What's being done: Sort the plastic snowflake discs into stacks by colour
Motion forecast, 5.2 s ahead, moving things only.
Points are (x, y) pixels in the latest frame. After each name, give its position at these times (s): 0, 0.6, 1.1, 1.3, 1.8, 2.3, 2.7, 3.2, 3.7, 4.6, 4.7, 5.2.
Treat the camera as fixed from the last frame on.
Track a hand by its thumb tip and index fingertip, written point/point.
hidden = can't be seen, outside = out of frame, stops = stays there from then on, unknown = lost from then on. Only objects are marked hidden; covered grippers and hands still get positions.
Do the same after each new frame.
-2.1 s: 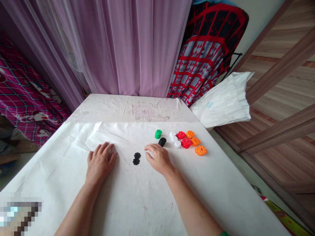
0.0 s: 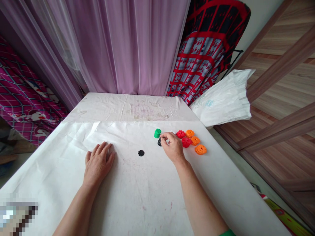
black snowflake disc: (141, 153) (143, 153) (163, 139) (163, 138) hidden hidden hidden hidden hidden hidden hidden hidden
bunch of coloured snowflake discs: (185, 140) (185, 140) (185, 140) (185, 140) (185, 140) (185, 140) (185, 140) (185, 140) (185, 140) (161, 152) (155, 157) (147, 164)
left hand: (112, 152)/(111, 144) (112, 152)/(111, 145) (112, 152)/(110, 145) (112, 152)/(111, 144) (112, 153)/(111, 146) (123, 174)/(122, 162) (125, 189)/(125, 173) (123, 187)/(124, 173) (122, 161)/(122, 153) (143, 142)/(146, 137) (135, 149)/(137, 141) (140, 192)/(136, 167)
right hand: (162, 140)/(159, 138) (145, 154)/(143, 147) (164, 140)/(165, 134) (164, 139)/(166, 133) (165, 157)/(162, 157) (164, 165)/(160, 165) (166, 172)/(161, 173) (170, 179)/(165, 180) (212, 129)/(202, 129) (150, 136)/(147, 136) (141, 140)/(139, 137) (169, 148)/(170, 139)

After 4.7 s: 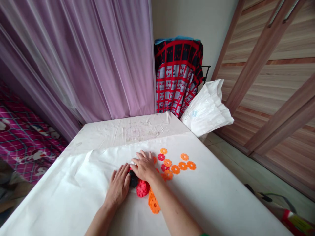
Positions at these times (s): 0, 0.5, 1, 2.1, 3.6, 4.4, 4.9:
bunch of coloured snowflake discs: (147, 182) (137, 192) (142, 185) (135, 196) (129, 194) (124, 184) (124, 199)
left hand: (127, 176)/(130, 166) (134, 231)/(127, 197) (147, 196)/(142, 173) outside/(124, 192) (120, 185)/(119, 167) (122, 189)/(124, 172) (108, 216)/(113, 182)
right hand: (131, 165)/(131, 162) (161, 169)/(161, 158) (152, 161)/(154, 153) (157, 235)/(149, 187) (138, 177)/(132, 167) (123, 186)/(124, 163) (136, 193)/(132, 167)

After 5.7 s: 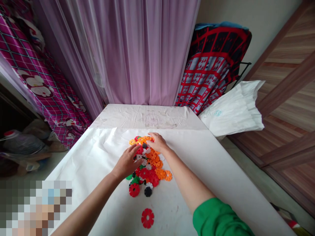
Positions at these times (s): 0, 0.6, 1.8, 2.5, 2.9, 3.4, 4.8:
bunch of coloured snowflake discs: (146, 165) (143, 158) (146, 151) (146, 150) (145, 153) stops
left hand: (143, 161)/(142, 146) (150, 170)/(149, 153) (143, 167)/(140, 151) (137, 148)/(134, 141) (138, 137)/(138, 133) (141, 165)/(140, 153) (131, 160)/(131, 156)
right hand: (147, 142)/(147, 135) (144, 146)/(143, 145) (173, 157)/(173, 146) (154, 138)/(151, 134) (146, 133)/(142, 133) (164, 151)/(160, 146) (161, 166)/(156, 162)

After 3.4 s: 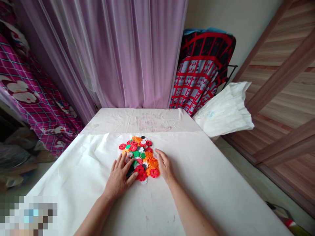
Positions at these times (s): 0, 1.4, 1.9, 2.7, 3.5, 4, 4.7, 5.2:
orange snowflake disc: hidden hidden hidden (170, 162) (178, 157) stops
orange snowflake disc: hidden (160, 147) (160, 147) (160, 147) (160, 147) (161, 145) (183, 154) (179, 156)
left hand: (135, 172)/(134, 159) (124, 168)/(125, 163) (125, 169)/(126, 162) (115, 161)/(116, 155) (118, 160)/(118, 155) stops
right hand: (159, 155)/(154, 151) (156, 172)/(151, 167) (158, 169)/(155, 166) (175, 163)/(175, 159) (163, 161)/(158, 158) (159, 148)/(159, 143) (181, 155)/(184, 147) (177, 158)/(178, 148)

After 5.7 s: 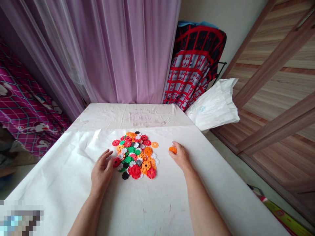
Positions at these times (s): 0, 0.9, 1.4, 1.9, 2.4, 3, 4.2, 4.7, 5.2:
light orange snowflake disc: (155, 144) (155, 147) (155, 148) (173, 140) (173, 149) (173, 149) (173, 149) hidden hidden
orange snowflake disc: (148, 151) (148, 151) (148, 151) (148, 151) (148, 151) (148, 151) (149, 151) (174, 148) (173, 148)
right hand: (171, 150)/(171, 142) (154, 150)/(154, 142) (155, 150)/(156, 141) (174, 140)/(174, 136) (173, 148)/(172, 146) (171, 152)/(170, 144) (149, 154)/(148, 145) (174, 151)/(173, 143) (172, 151)/(170, 143)

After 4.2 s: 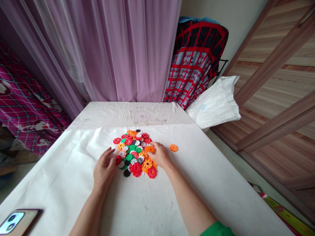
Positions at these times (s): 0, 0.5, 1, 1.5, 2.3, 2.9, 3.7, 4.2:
orange snowflake disc: (150, 149) (175, 146) stops
red snowflake disc: (152, 172) (152, 172) (152, 172) (152, 172) (150, 171) (161, 143) hidden hidden
right hand: (150, 152)/(149, 144) (174, 150)/(173, 142) (172, 149)/(171, 141) (171, 150)/(171, 142) (148, 178)/(152, 165) (161, 146)/(161, 144) (148, 142)/(149, 138) (151, 141)/(149, 139)

